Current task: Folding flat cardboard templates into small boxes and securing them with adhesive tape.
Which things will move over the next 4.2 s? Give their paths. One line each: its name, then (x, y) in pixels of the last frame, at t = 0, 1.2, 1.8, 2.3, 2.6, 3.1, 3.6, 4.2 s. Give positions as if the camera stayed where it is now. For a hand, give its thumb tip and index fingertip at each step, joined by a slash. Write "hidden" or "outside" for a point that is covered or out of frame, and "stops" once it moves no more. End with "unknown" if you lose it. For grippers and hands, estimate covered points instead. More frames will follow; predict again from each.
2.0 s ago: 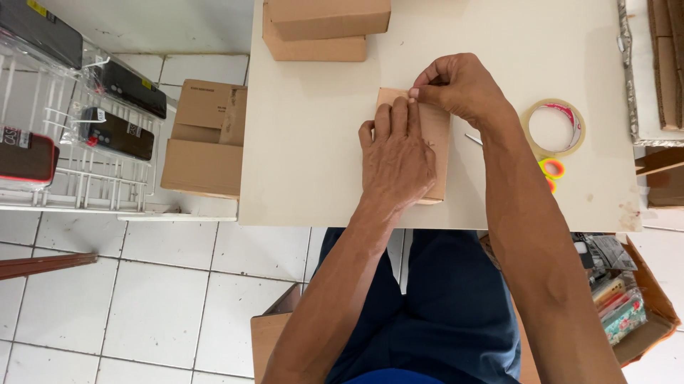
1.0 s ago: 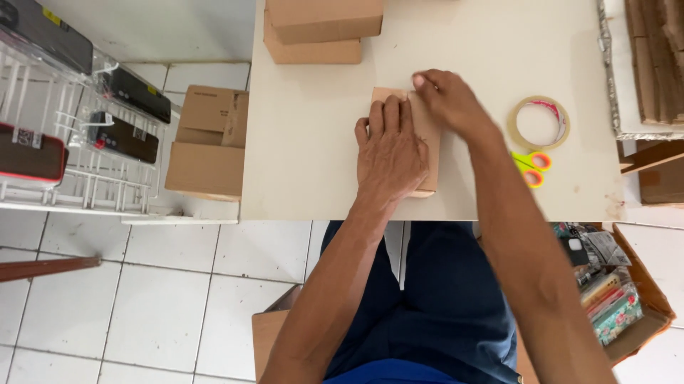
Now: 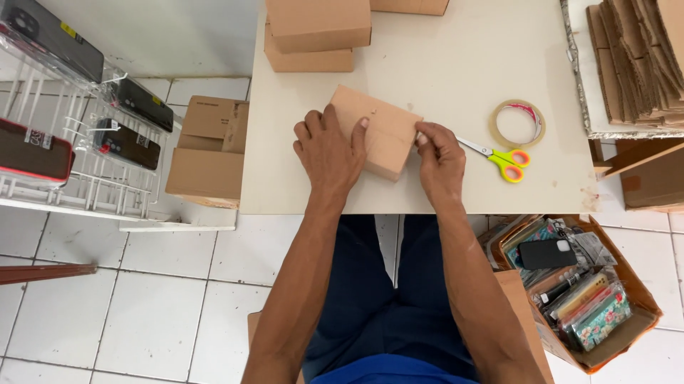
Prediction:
small brown cardboard box: (374, 132) (395, 160) (393, 159) (393, 157) (393, 159) (394, 159) (404, 155) (404, 155)
roll of clear tape: (517, 124) (517, 124) (517, 124) (508, 112) (492, 130) (472, 159) (475, 166) (500, 192)
left hand: (364, 121)/(330, 112) (404, 134)/(411, 113) (402, 135)/(405, 117) (405, 131)/(406, 120) (405, 133)/(407, 123) (407, 133)/(409, 118) (484, 160)/(469, 120) (526, 208)/(504, 156)
right hand: (423, 136)/(417, 124) (409, 131)/(412, 97) (556, 135)/(553, 128) (492, 133)/(493, 126) (510, 142)/(505, 130) (485, 180)/(481, 164) (475, 195)/(479, 178) (542, 200)/(537, 186)

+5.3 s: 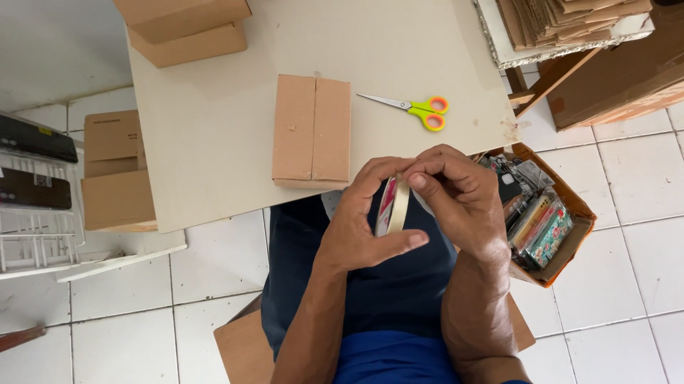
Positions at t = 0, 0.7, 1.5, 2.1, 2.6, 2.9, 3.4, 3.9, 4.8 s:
roll of clear tape: (392, 208) (390, 216) (381, 215) (371, 220) (358, 221) (356, 222) (363, 229) stops
yellow and orange scissors: (413, 108) (413, 108) (409, 99) (429, 101) (444, 166) (452, 193) (446, 197) stops
left hand: (431, 245)/(413, 165) (415, 234)/(405, 178) (398, 218)/(392, 177) (394, 225)/(384, 178) (381, 222)/(370, 178) (380, 230)/(364, 178) (387, 235)/(376, 184) stops
right hand: (408, 172)/(404, 178) (403, 166)/(401, 169) (423, 102)/(419, 94) (444, 117)/(445, 101) (460, 190)/(437, 157) (484, 205)/(446, 184) (475, 204)/(442, 193) (468, 195)/(438, 189) (473, 197)/(439, 183)

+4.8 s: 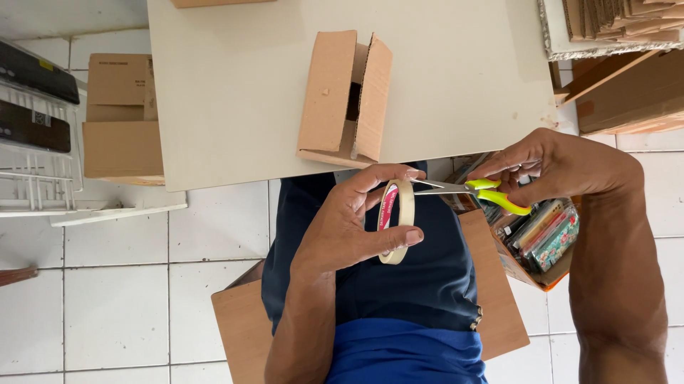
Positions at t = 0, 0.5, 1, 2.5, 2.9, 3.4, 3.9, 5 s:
roll of clear tape: (395, 221) (398, 222) (392, 220) (403, 225) (401, 226) (398, 218) (421, 201) (473, 66)
yellow and orange scissors: (472, 190) (469, 189) (497, 155) (451, 91) stops
left hand: (419, 232)/(414, 180) (423, 234)/(420, 180) (415, 230)/(409, 163) (437, 239)/(393, 129) (438, 235)/(403, 139) (431, 219)/(402, 147) (450, 219)/(401, 130) (330, 112)/(328, 85)
right hand: (504, 199)/(467, 180) (501, 196)/(465, 179) (508, 171)/(489, 145) (428, 195)/(425, 151) (426, 186)/(423, 163) (465, 178)/(462, 161) (424, 252)/(481, 210) (352, 146)/(366, 110)

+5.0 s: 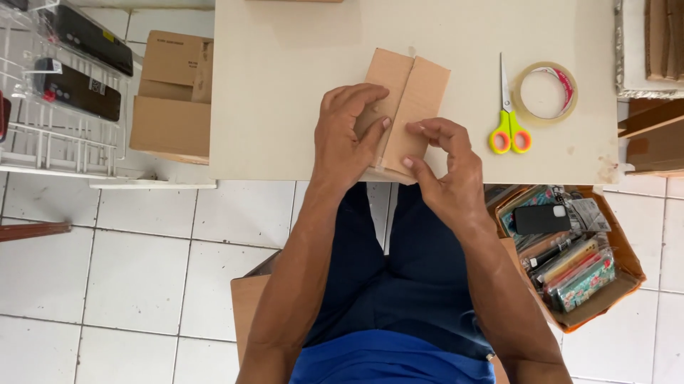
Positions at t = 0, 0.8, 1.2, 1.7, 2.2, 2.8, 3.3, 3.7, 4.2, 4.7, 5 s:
small brown cardboard box: (403, 115) (387, 111) (387, 115) (385, 116) (385, 118) (384, 119) (380, 115) (381, 116) (384, 120) stops
left hand: (384, 121)/(388, 93) (372, 153)/(384, 158) (383, 178)/(387, 176) (389, 172)/(388, 165) (390, 172)/(386, 169) (399, 108)/(392, 93) (395, 107)/(393, 84) (398, 112)/(393, 85) (397, 121)/(400, 90) (394, 125)/(400, 93) (389, 127)/(396, 91)
right hand: (402, 158)/(424, 125) (403, 159)/(410, 135) (403, 159)/(408, 135) (400, 160)/(405, 138) (402, 155)/(422, 122) (425, 131)/(437, 102) (411, 45)/(401, 63) (395, 50)/(394, 65) stops

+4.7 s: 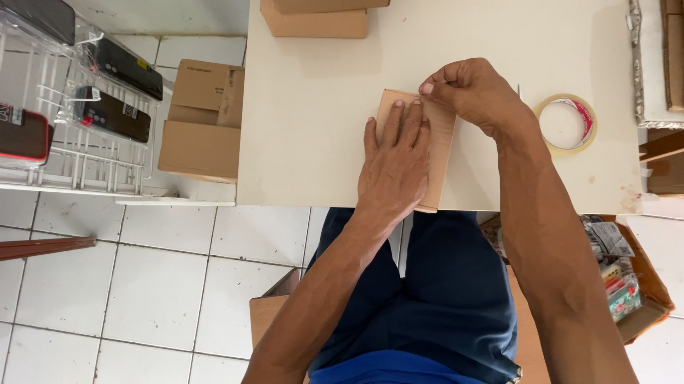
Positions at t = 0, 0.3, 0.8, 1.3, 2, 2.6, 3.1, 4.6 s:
small brown cardboard box: (413, 150) (413, 149) (413, 150) (414, 149) (413, 149) (411, 151) (415, 150) (403, 138)
left hand: (419, 153)/(425, 123) (413, 155)/(421, 122) (418, 154)/(427, 119) (419, 153)/(427, 125) (417, 153)/(426, 127) (419, 151)/(425, 135) (415, 135)/(419, 114) (399, 166)/(378, 128)
right hand: (423, 88)/(427, 102) (423, 87)/(423, 100) (423, 89)/(430, 101) (422, 89)/(427, 97) (422, 91)/(422, 90) (422, 92)/(447, 113) (433, 161)/(450, 134) (433, 156)/(430, 137)

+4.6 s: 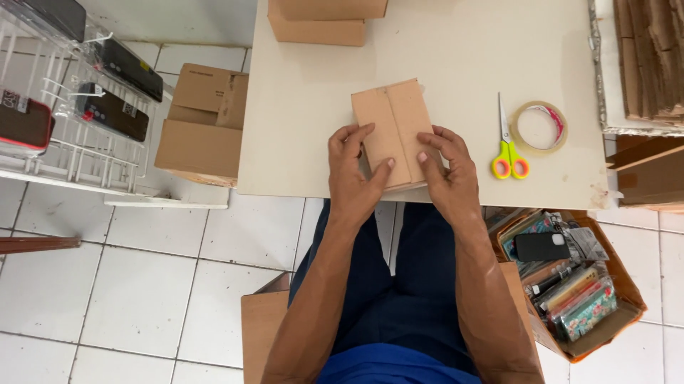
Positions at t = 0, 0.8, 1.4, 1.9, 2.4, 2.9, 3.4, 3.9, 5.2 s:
small brown cardboard box: (394, 135) (395, 137) (395, 137) (388, 135) (386, 136) (394, 132) (454, 25) outside outside
left hand: (390, 161)/(372, 126) (403, 144)/(365, 115) (402, 139)/(356, 123) (384, 137)/(351, 128) (372, 141)/(349, 132) (351, 135)/(355, 123) (360, 121)/(352, 103) (370, 85)/(359, 70) (374, 84)/(366, 79)
right hand: (421, 153)/(419, 137) (404, 165)/(426, 128) (428, 163)/(449, 141) (367, 191)/(417, 146) (371, 189)/(418, 143) (386, 183)/(435, 130) (447, 88)/(504, 33) outside outside

